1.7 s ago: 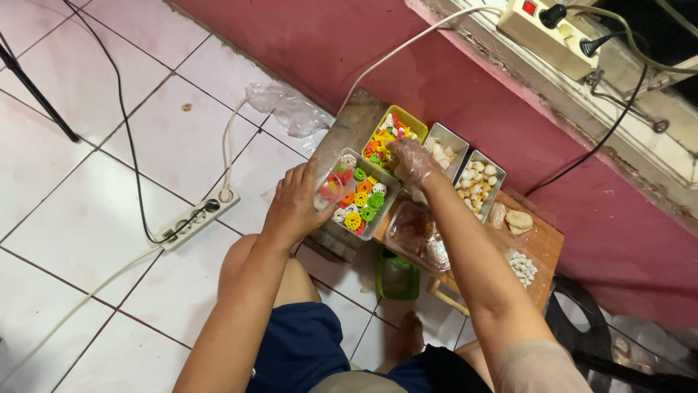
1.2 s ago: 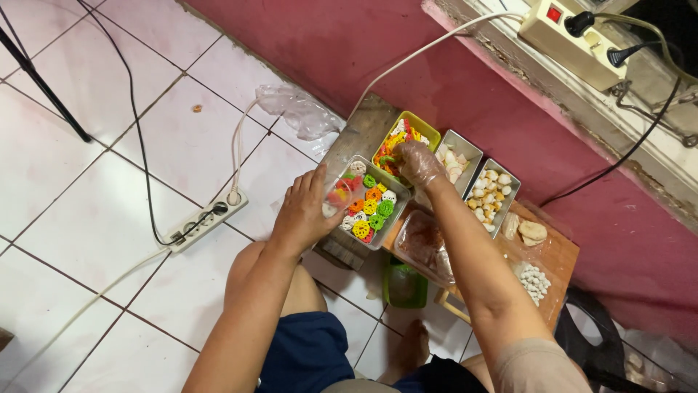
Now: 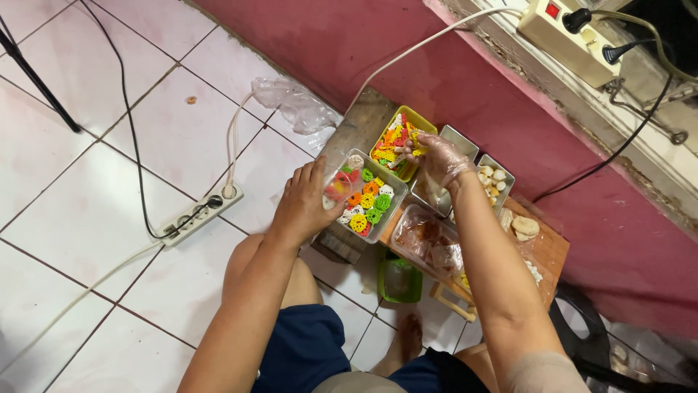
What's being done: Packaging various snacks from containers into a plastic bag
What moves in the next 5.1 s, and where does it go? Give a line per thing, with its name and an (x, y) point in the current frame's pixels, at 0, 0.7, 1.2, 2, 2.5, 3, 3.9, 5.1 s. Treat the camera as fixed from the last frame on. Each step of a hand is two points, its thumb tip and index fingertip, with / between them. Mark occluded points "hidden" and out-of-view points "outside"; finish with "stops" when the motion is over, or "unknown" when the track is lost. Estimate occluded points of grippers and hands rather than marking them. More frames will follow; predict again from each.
first pinch of colorful stick crackers: (413, 143) (409, 155) (349, 181) hidden hidden hidden hidden hidden
second pinch of colorful stick crackers: hidden hidden hidden hidden hidden (385, 151) (410, 137) hidden
right hand: (414, 136)/(411, 135) (404, 147)/(405, 142) (353, 159)/(350, 156) (392, 160)/(390, 149) (385, 166)/(381, 145) (380, 161)/(382, 149) (401, 145)/(405, 135) (452, 146)/(450, 138)

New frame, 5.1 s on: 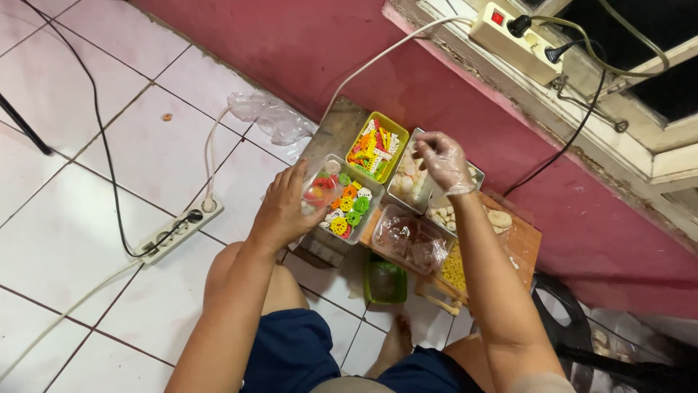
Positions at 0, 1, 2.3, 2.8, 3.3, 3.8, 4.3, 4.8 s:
clear plastic snack bag: (320, 190) (324, 189) (334, 195) (329, 196) stops
pinch of pale flat crackers: hidden (409, 175) (359, 184) (353, 179) (350, 184) (348, 184) (345, 187) (343, 189)
left hand: (325, 212)/(305, 161) (328, 212)/(308, 162) (335, 220)/(322, 171) stops
right hand: (420, 145)/(417, 137) (401, 182)/(401, 179) (362, 181)/(364, 166) (348, 183)/(345, 169) (344, 189)/(338, 176) stops

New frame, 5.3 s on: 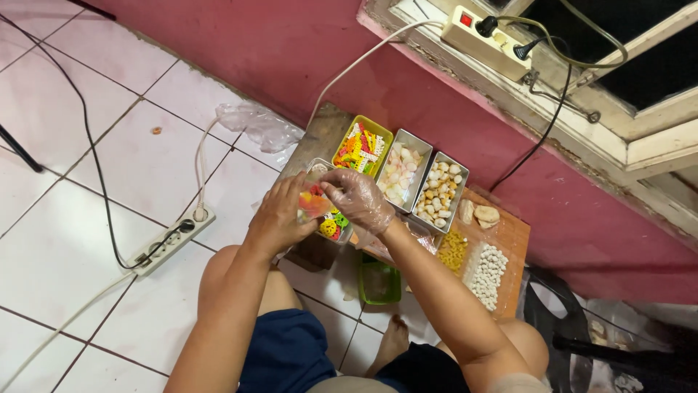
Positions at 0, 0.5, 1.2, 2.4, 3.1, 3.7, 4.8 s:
pinch of pale flat crackers: hidden hidden (400, 178) (332, 182) hidden hidden hidden
pinch of pale flat crackers: hidden hidden hidden hidden (392, 183) (398, 171) (324, 191)
right hand: (322, 183)/(320, 179) (382, 196)/(383, 172) (397, 185)/(394, 178) (336, 173)/(331, 169) (390, 195)/(388, 189) (393, 170)/(397, 166) (319, 185)/(317, 184)

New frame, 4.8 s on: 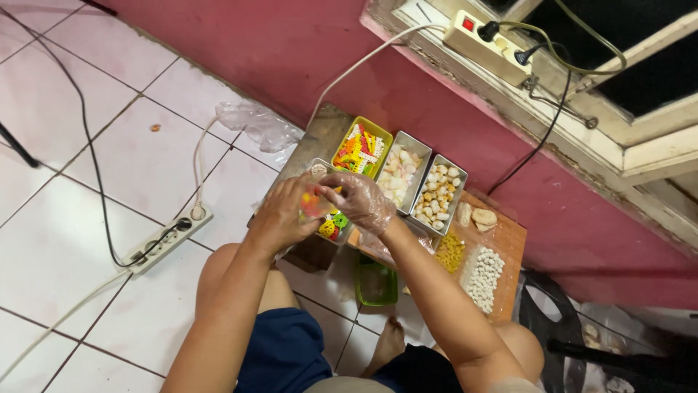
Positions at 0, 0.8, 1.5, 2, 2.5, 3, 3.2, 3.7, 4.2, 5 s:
clear plastic snack bag: (315, 201) (319, 197) (320, 196) (322, 195) (323, 195) (323, 196) (321, 196) (323, 201) (323, 209) (332, 217)
round white and brown puffs: hidden hidden hidden hidden hidden hidden (434, 182) (402, 177) (342, 192) hidden
left hand: (318, 223)/(311, 176) (323, 217)/(312, 174) (325, 217)/(314, 173) (326, 217)/(314, 174) (326, 217)/(315, 175) (327, 216)/(315, 174) (327, 216)/(314, 173) (328, 223)/(318, 177) (330, 230)/(323, 184) (335, 242)/(335, 189)
right hand: (319, 185)/(317, 184) (439, 193)/(440, 175) (434, 192)/(438, 177) (432, 192)/(432, 176) (429, 189)/(429, 178) (427, 188)/(427, 177) (432, 186)/(435, 174) (396, 179)/(403, 166) (340, 200)/(342, 187) (339, 205)/(345, 195)

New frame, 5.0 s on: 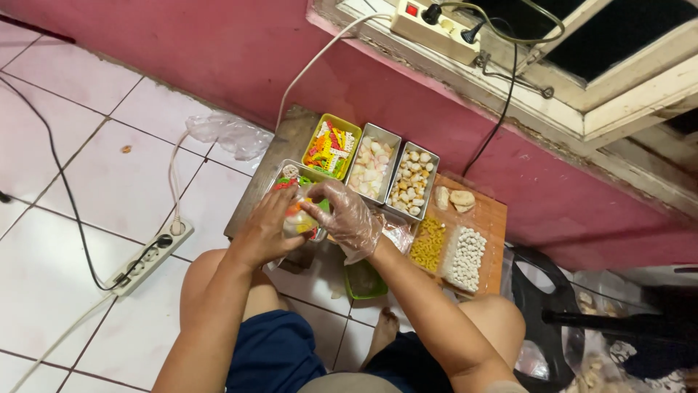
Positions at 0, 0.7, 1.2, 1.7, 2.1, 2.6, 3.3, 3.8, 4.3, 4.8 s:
clear plastic snack bag: (297, 215) (304, 233) (330, 221) (356, 235) (368, 231) (386, 233) (364, 226) (363, 224) stops
oval beige snack piece: (462, 198) (462, 198) (462, 198) (462, 198) (461, 195) (465, 176) (362, 237) (358, 232) (351, 226) (350, 228)
left hand: (304, 240)/(297, 187) (264, 227)/(271, 162) (337, 246)/(312, 185) (366, 259)/(348, 197) (377, 261)/(362, 198) (388, 270)/(381, 204) (378, 252)/(348, 191) (373, 249)/(351, 192) (369, 241)/(348, 187) (369, 244)/(347, 187)
right hand: (299, 202)/(305, 191) (454, 204)/(453, 203) (498, 192)/(502, 189) (464, 205)/(468, 196) (464, 200)/(463, 195) (474, 184)/(473, 175) (456, 219)/(452, 207) (405, 243)/(402, 224) (398, 247)/(398, 225) (406, 230)/(404, 224)

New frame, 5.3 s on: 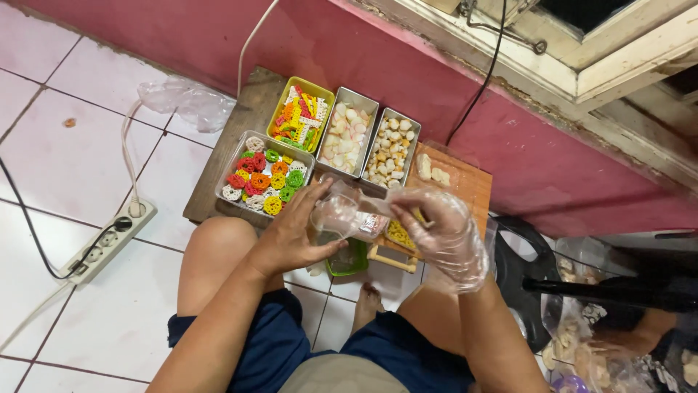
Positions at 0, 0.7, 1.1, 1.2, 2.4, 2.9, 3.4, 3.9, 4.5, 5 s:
clear plastic snack bag: (334, 216) (322, 217) (322, 211) (320, 209) (335, 226) (350, 220) (361, 195) (368, 218) (328, 267) (337, 257)
oval beige snack piece: hidden hidden hidden hidden hidden hidden (363, 197) (369, 227) (326, 273) (337, 263)
small clear seasoning sachet: (375, 205) (329, 212) hidden hidden hidden hidden hidden hidden hidden hidden
small red seasoning sachet: hidden hidden (368, 215) (368, 211) (352, 220) hidden hidden hidden hidden hidden
left hand: (342, 249)/(332, 180) (334, 250)/(310, 178) (332, 241)/(309, 173) (330, 239)/(306, 170) (339, 257)/(330, 191) (358, 257)/(339, 185) (303, 213)/(285, 167) (311, 236)/(312, 193) (315, 247)/(317, 249) (308, 219)/(312, 224)
right hand: (393, 209)/(390, 200) (390, 184)/(389, 181) (361, 230)/(378, 201) (364, 230)/(376, 207) (366, 221)/(363, 206) (357, 241)/(361, 227) (415, 207)/(410, 200) (408, 243)/(405, 237) (345, 291)/(343, 284) (383, 254)/(387, 240)

